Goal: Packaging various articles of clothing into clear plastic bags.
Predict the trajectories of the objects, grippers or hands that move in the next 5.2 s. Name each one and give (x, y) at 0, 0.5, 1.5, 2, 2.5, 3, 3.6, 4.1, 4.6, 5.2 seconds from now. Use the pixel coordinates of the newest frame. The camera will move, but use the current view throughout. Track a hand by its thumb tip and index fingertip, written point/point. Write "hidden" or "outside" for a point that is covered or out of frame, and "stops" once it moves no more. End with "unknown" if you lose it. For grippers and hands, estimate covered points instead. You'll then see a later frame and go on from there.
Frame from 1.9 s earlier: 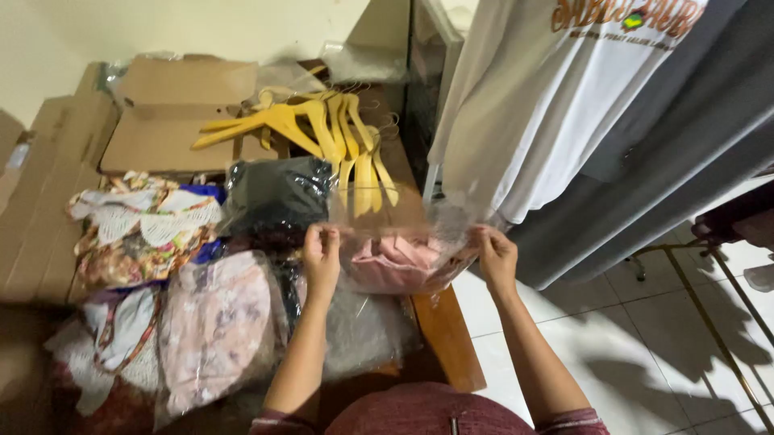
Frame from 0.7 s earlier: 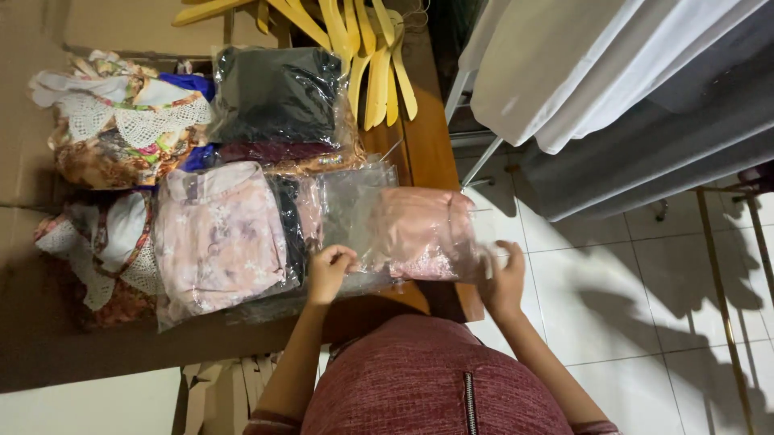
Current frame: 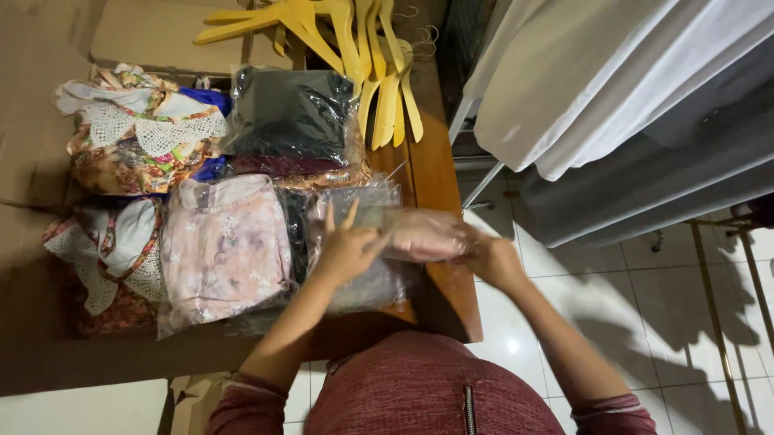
pink garment in clear plastic bag: (423, 236) (398, 247) (404, 220) (397, 235) (393, 252) (389, 266) (211, 206) (207, 203) (213, 205) (217, 218)
left hand: (386, 243)/(376, 244) (363, 213)/(342, 180) (403, 235)/(391, 202) (360, 235)/(336, 213) (364, 243)/(357, 240) (352, 247)/(347, 247) (213, 206)/(197, 182) (206, 213)/(207, 214) (190, 222)/(156, 206) (359, 279)/(370, 258)
right hand: (454, 263)/(458, 227) (445, 214)/(463, 195) (413, 233)/(427, 203) (445, 231)/(463, 218) (436, 240)/(440, 237) (430, 257)/(426, 247) (333, 174)/(331, 169) (276, 178)/(277, 174) (312, 184)/(311, 184) (369, 241)/(368, 236)

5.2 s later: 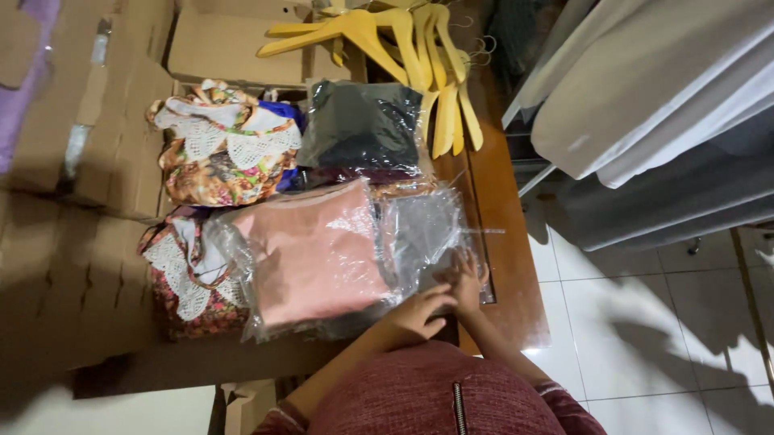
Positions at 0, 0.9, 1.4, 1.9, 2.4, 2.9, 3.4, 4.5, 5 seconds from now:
clear plastic bag: (426, 242) (503, 226) (487, 245) (503, 279) (484, 265) (484, 265) (484, 265) (484, 265) (478, 252)
red floral garment with white lace collar: (193, 274) (193, 274) (193, 274) (193, 274) (193, 274) (202, 283) (162, 258) (564, 323) (679, 382)
left hand: (443, 324)/(455, 302) (416, 263)/(399, 245) (434, 270)/(428, 245) (467, 325)/(458, 277) (250, 344)/(243, 337) (239, 303)/(232, 295) (201, 260)/(174, 243) (532, 253)/(535, 253) (542, 314)/(557, 290)
right hand: (441, 275)/(440, 269) (596, 236)/(593, 236) (557, 284)/(565, 280) (461, 309)/(464, 278) (463, 262)/(465, 249) (431, 267)/(428, 258) (415, 271)/(409, 262) (598, 342)/(577, 324) (692, 408)/(674, 385)

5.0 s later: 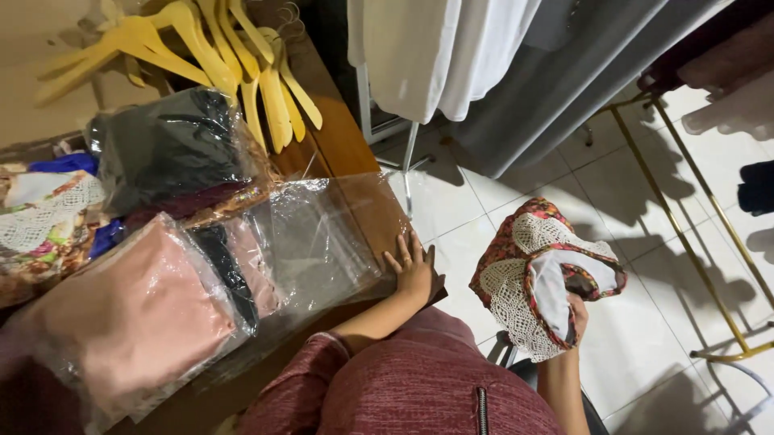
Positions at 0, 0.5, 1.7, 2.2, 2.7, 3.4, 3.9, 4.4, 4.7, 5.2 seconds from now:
clear plastic bag: (339, 239) (344, 247) (341, 225) (324, 216) (322, 214) (322, 219) (327, 231) stops
red floral garment with white lace collar: (542, 280) (520, 277) (485, 275) (437, 276) (403, 250) (385, 251) (377, 268) (394, 276) (381, 272) (384, 269)
left hand: (425, 268)/(430, 241) (388, 293)/(399, 294) (393, 259)/(394, 261) (359, 249)/(362, 234) (368, 269)/(355, 235) (378, 291)/(391, 262) (384, 239)/(391, 217) (378, 237)/(374, 216) (382, 233)/(377, 233) (393, 243)/(386, 233)
right hand: (568, 294)/(550, 280) (544, 283)/(530, 270) (510, 276)/(492, 260) (470, 265)/(452, 248) (429, 239)/(405, 240) (414, 271)/(411, 265) (408, 286)/(407, 284) (416, 279)/(415, 267) (411, 264)/(431, 247) (399, 275)/(395, 258)

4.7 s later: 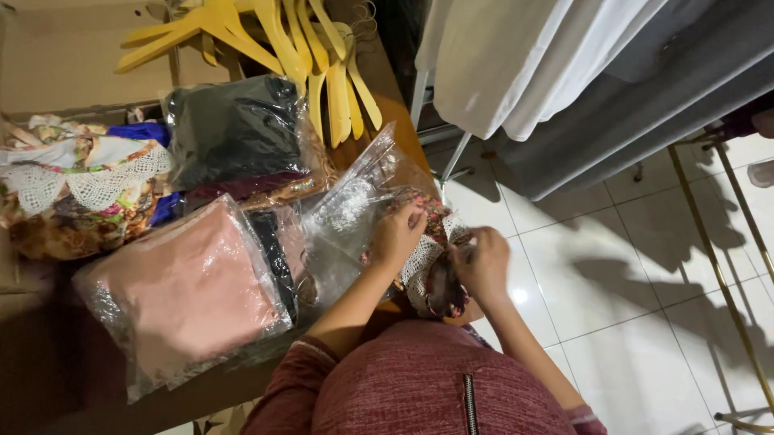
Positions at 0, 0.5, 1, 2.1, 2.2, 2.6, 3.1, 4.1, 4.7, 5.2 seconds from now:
clear plastic bag: (373, 203) (375, 204) (377, 209) (381, 173) (383, 173) (393, 173) (388, 171) (380, 200) (373, 192) (371, 190)
red floral garment with white lace collar: (423, 251) (425, 250) (417, 246) (412, 219) (410, 216) (408, 207) (405, 205) (404, 223) (392, 220) (380, 219)
left hand: (426, 216)/(421, 216) (435, 228)/(430, 218) (433, 240)/(438, 223) (401, 257)/(407, 231) (413, 239)/(421, 218) (447, 243)/(464, 239) (384, 270)/(386, 232) (455, 261)/(466, 250) (385, 299)/(364, 276) (384, 256)/(383, 248)
right hand: (449, 252)/(471, 239) (434, 261)/(432, 244) (433, 261)/(436, 247) (438, 236)/(429, 234) (434, 237)/(432, 233) (432, 228)/(434, 219) (426, 222)/(430, 214) (453, 248)/(458, 239) (409, 227)/(408, 219) (392, 220)/(397, 218)

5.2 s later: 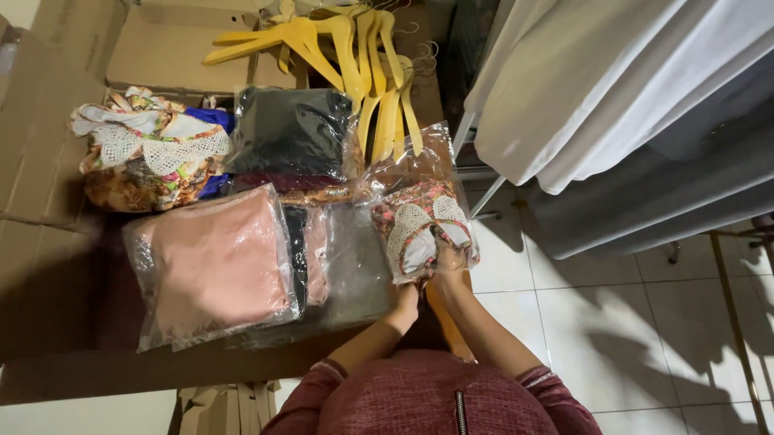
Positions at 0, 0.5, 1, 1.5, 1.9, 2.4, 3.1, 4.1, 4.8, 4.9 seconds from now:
clear plastic bag: (417, 203) (422, 234) (435, 268) (430, 261) (427, 256) (413, 256) (425, 258) (441, 275) (460, 233) (460, 218)
red floral garment with white lace collar: (423, 231) (430, 249) (424, 244) (417, 242) (412, 240) (399, 242) (412, 245) (437, 267) (446, 248) (442, 233)
left hand: (418, 269)/(418, 261) (444, 315)/(440, 296) (438, 342)/(431, 344) (424, 327)/(419, 332) (467, 350)/(462, 290) (479, 324)/(491, 308) (403, 255)/(395, 222) (471, 239)/(469, 218) (404, 190)/(405, 202) (396, 175)/(398, 186)
right hand: (435, 234)/(440, 233) (458, 250)/(477, 244) (445, 262)/(445, 259) (434, 258)/(438, 250) (426, 263)/(429, 258) (445, 269)/(444, 259) (462, 253)/(461, 247) (479, 334)/(472, 333) (555, 242)/(548, 240) (556, 228)/(549, 226)

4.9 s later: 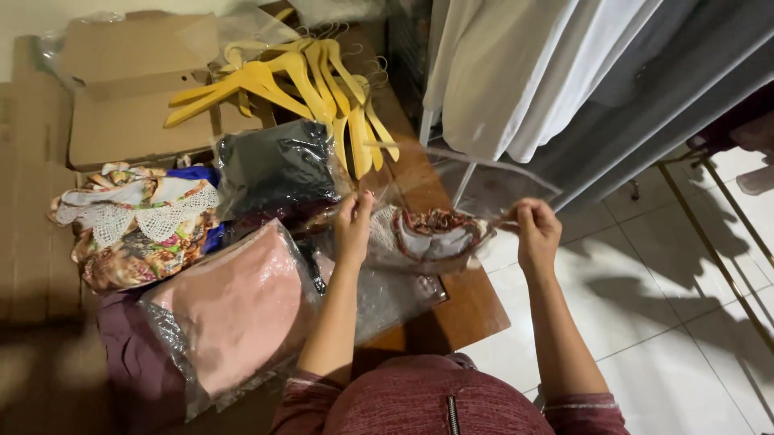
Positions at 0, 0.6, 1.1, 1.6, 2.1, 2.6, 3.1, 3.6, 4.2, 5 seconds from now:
clear plastic bag: (438, 217) (428, 273) (427, 278) (401, 262) (421, 280) (428, 285) stops
red floral garment with white lace collar: (426, 236) (425, 272) (424, 274) (409, 268) (422, 282) stops
left hand: (369, 193)/(373, 203) (377, 299)/(375, 307) (372, 305)/(371, 312) (352, 309)/(348, 295) (362, 304)/(355, 290) (424, 274)/(409, 244) (424, 272)/(408, 244) (424, 273)/(410, 246) (389, 286)/(363, 272) (401, 291)/(394, 278)
right hand: (524, 205)/(518, 205) (499, 289)/(492, 292) (435, 343)/(425, 318) (446, 289)/(432, 257) (441, 250)/(428, 246) (432, 275)/(434, 250) (432, 273)/(432, 250) (433, 273)/(431, 250) (482, 276)/(495, 268) (457, 280)/(465, 268)

